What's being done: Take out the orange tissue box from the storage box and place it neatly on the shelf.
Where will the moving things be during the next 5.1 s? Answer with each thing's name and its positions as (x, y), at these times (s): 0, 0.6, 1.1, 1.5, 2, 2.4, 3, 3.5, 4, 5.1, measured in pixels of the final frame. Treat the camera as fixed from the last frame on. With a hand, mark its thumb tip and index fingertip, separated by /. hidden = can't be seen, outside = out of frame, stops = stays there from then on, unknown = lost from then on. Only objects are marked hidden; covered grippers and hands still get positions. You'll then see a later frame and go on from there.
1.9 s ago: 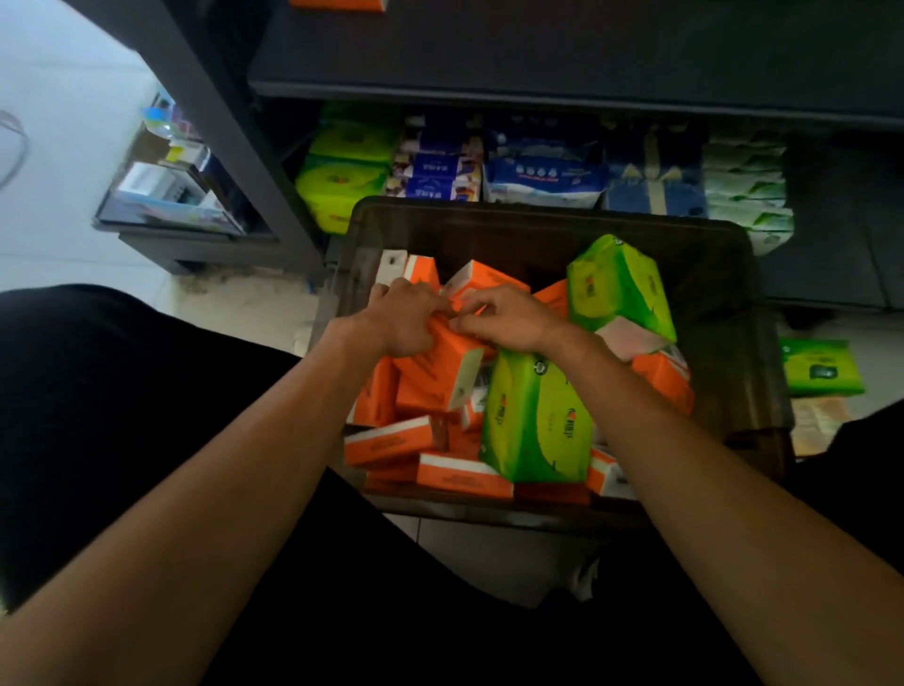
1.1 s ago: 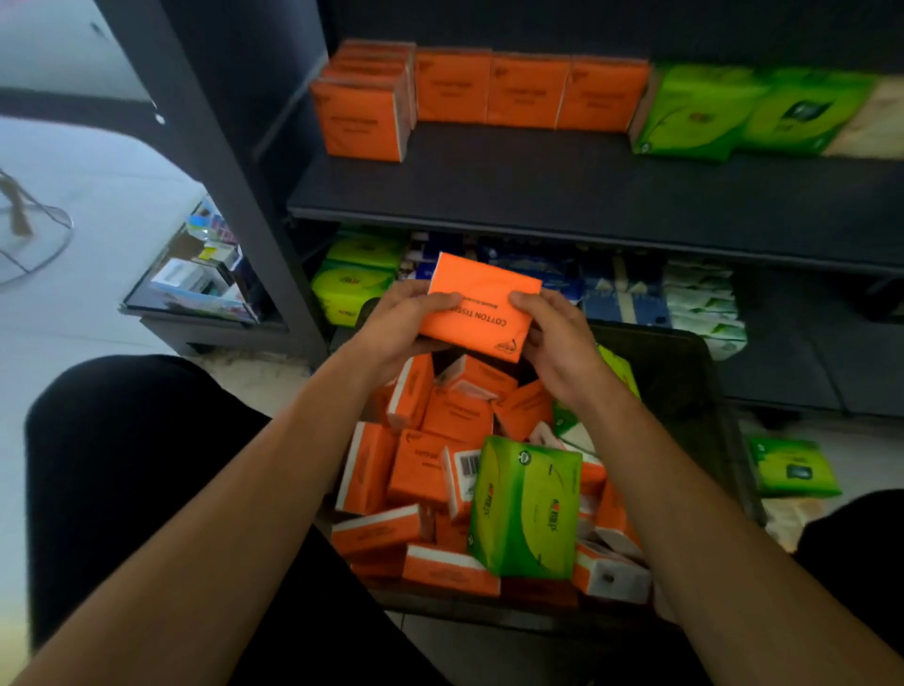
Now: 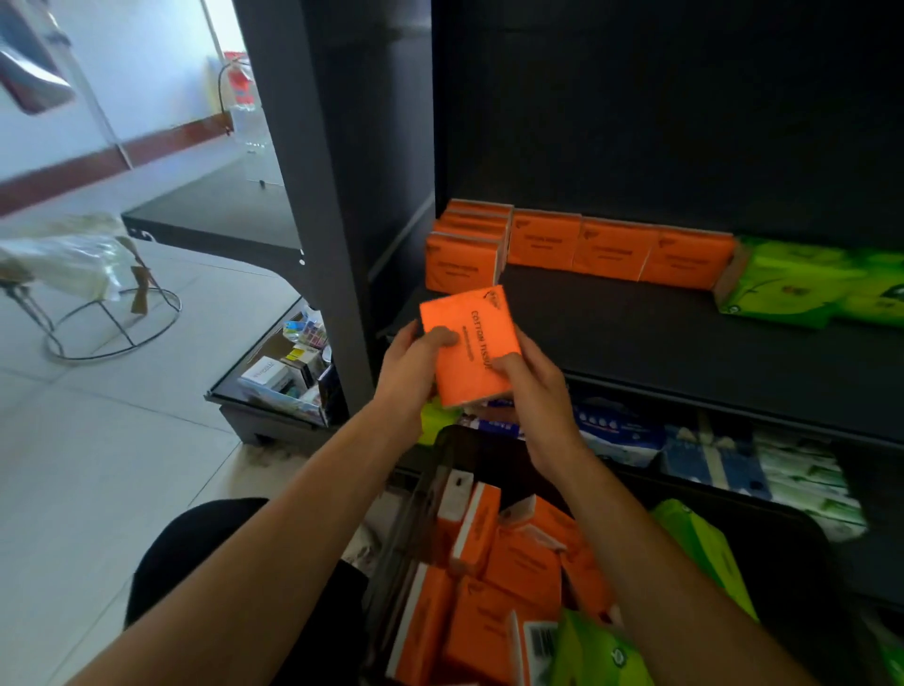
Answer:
orange tissue pack: (472, 345) (464, 287) (459, 279) stops
left hand: (456, 335)/(441, 325) (439, 297)/(415, 264) (461, 316)/(458, 279) (468, 317)/(467, 285) (469, 318)/(478, 304) (514, 326)/(525, 325) (572, 504)/(584, 505) (594, 598)/(601, 602) (549, 556)/(557, 550) (557, 520)/(552, 474)
right hand: (493, 353)/(500, 314) (481, 296)/(495, 279) (484, 287)/(493, 267) (490, 294)/(488, 297) (492, 309)/(484, 312) (544, 332)/(531, 339) (614, 521)/(605, 527) (629, 617)/(623, 606) (562, 563)/(558, 552) (561, 530)/(565, 513)

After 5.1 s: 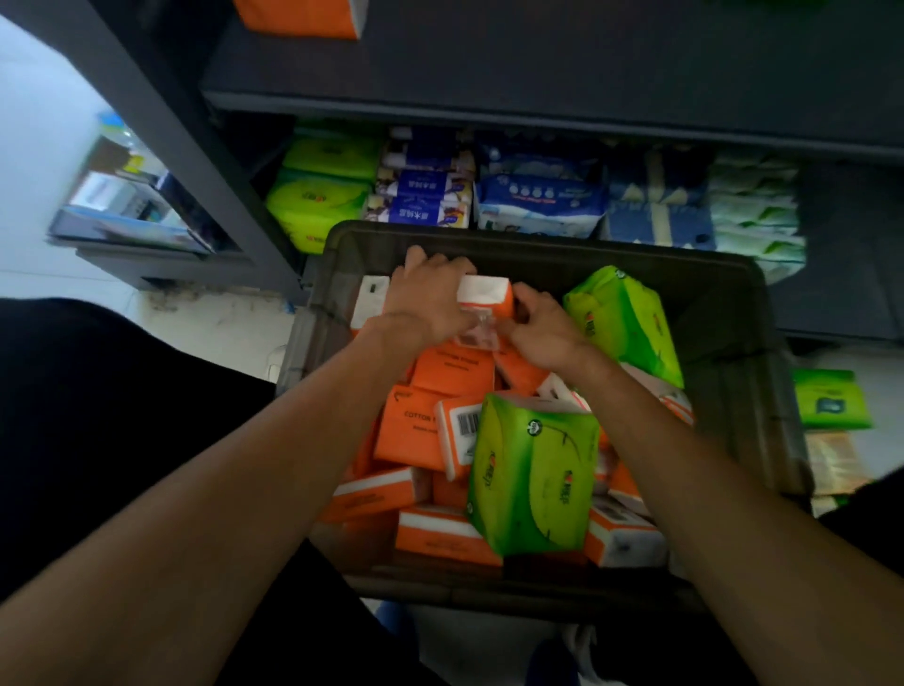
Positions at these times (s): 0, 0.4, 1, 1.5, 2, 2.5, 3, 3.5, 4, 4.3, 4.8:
orange tissue pack: (480, 307) (485, 269) (464, 230) (412, 145) (324, 39) outside outside outside stops
left hand: (479, 309)/(473, 261) (465, 302)/(449, 239) (427, 288)/(428, 219) (359, 137)/(341, 104) (255, 24)/outside (245, 39)/outside (263, 33)/outside (274, 26)/outside (280, 31)/(304, 24) (348, 122)/(376, 122) (488, 296)/(510, 292)
right hand: (484, 319)/(490, 301) (510, 274)/(504, 265) (503, 203)/(506, 176) (458, 138)/(471, 108) (343, 28)/(374, 7) outside (317, 4)/outside (320, 13)/(336, 13) (325, 51)/(316, 49) (377, 117)/(381, 128) (524, 318)/(529, 318)

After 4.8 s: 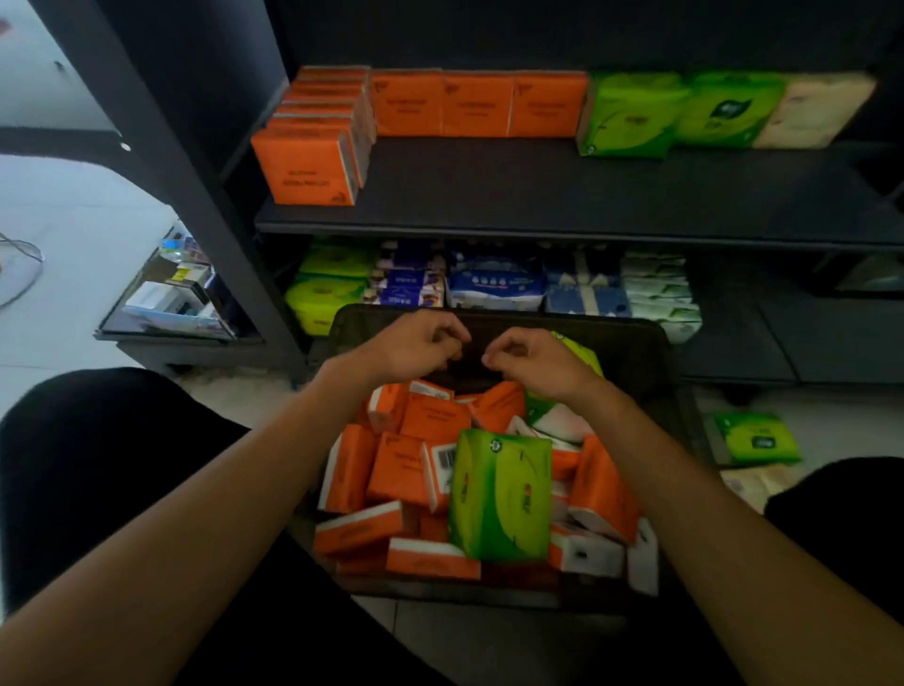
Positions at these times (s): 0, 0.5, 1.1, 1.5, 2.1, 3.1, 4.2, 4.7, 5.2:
orange tissue pack: (387, 406) (387, 406) (395, 373) (412, 368) (428, 287) (304, 176) (297, 182) stops
left hand: (452, 344)/(468, 341) (408, 374)/(421, 374) (392, 407)/(390, 374) (394, 356)/(390, 334) (388, 294)/(377, 285) (275, 218)/(268, 174) (376, 305)/(388, 307) (450, 411)/(462, 413) (421, 408)/(426, 382)
right hand: (479, 358)/(483, 358) (447, 384)/(449, 382) (396, 394)/(396, 396) (427, 359)/(437, 356) (452, 298)/(447, 295) (329, 184)/(340, 163) (423, 299)/(414, 304) (484, 413)/(478, 408) (440, 407)/(441, 390)

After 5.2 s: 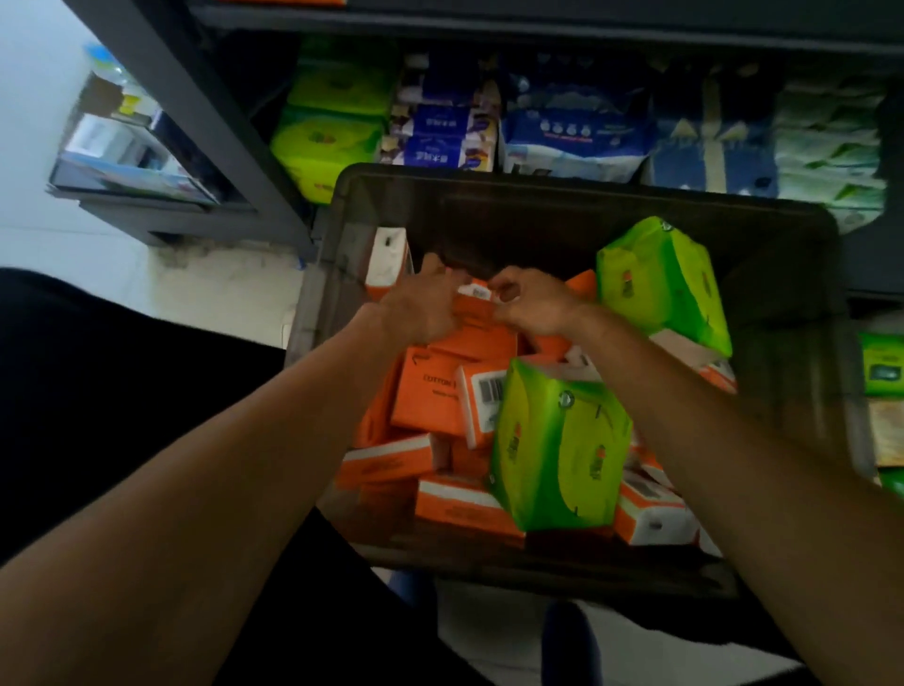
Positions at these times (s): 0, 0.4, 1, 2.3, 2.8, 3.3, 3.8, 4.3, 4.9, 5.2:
orange tissue pack: (477, 341) (477, 341) (482, 287) (492, 198) (499, 12) outside outside outside outside outside
left hand: (457, 317)/(464, 280) (469, 332)/(455, 304) (480, 274)/(472, 230) (464, 171)/(447, 155) outside outside outside outside outside outside
right hand: (483, 317)/(484, 292) (471, 333)/(477, 303) (511, 284)/(517, 277) (537, 194)/(544, 182) (554, 1)/outside outside outside outside outside outside

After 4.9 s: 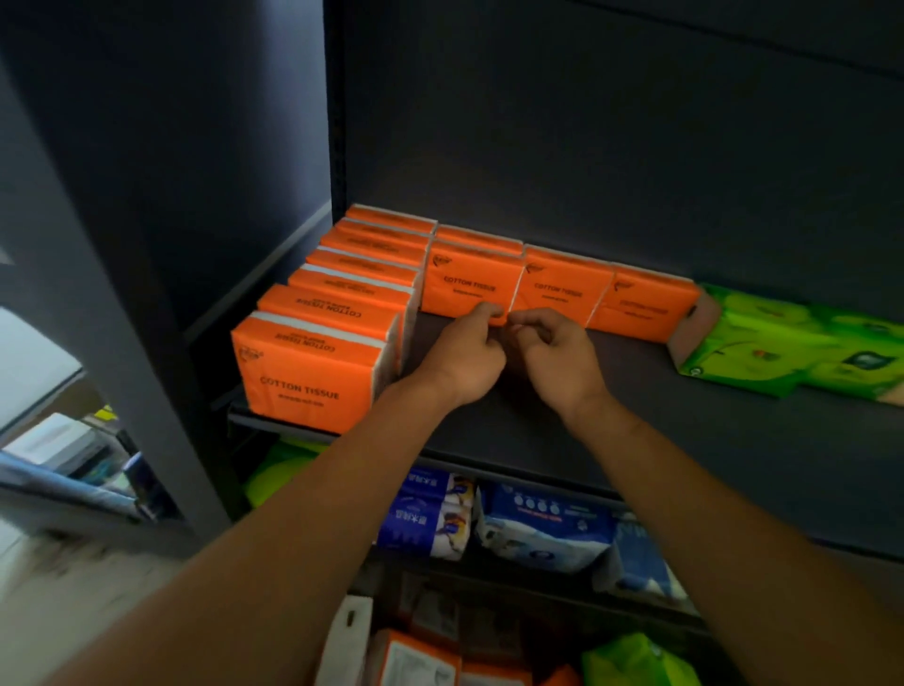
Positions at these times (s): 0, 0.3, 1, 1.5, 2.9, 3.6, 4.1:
orange tissue pack: outside outside outside outside outside (541, 520) (515, 382)
left hand: (489, 342)/(505, 305) (526, 408)/(557, 378) outside outside outside/(486, 658) (466, 542)/(434, 495) (473, 443)/(441, 361)
right hand: (515, 329)/(502, 320) (578, 383)/(567, 379) outside outside (564, 682)/outside (572, 520)/(564, 492) (540, 385)/(552, 371)

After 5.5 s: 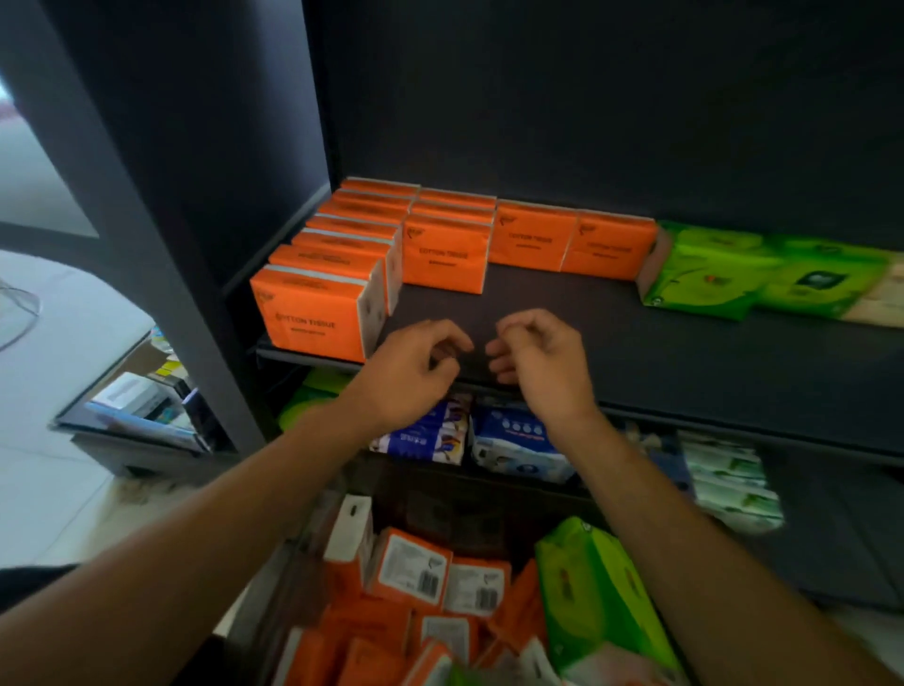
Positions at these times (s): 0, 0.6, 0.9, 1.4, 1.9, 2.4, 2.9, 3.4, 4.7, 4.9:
orange tissue pack: (411, 570) (411, 570) (411, 570) (415, 564) (439, 573) (458, 544) (458, 495) (450, 366) (439, 267) (438, 269)
left hand: (450, 362)/(475, 351) (439, 585)/(459, 591) (396, 606)/(409, 605) (397, 571)/(386, 535) (397, 586)/(405, 563) (391, 564)/(427, 522) (432, 493)/(432, 475) (408, 369)/(411, 356) (464, 320)/(469, 298) (472, 333)/(479, 315)
right hand: (507, 327)/(496, 330) (491, 579)/(488, 596) (463, 608)/(460, 619) (416, 582)/(419, 585) (471, 532)/(460, 560) (495, 517)/(487, 538) (493, 500)/(491, 495) (495, 360)/(493, 359) (487, 299)/(490, 292) (494, 307)/(495, 302)

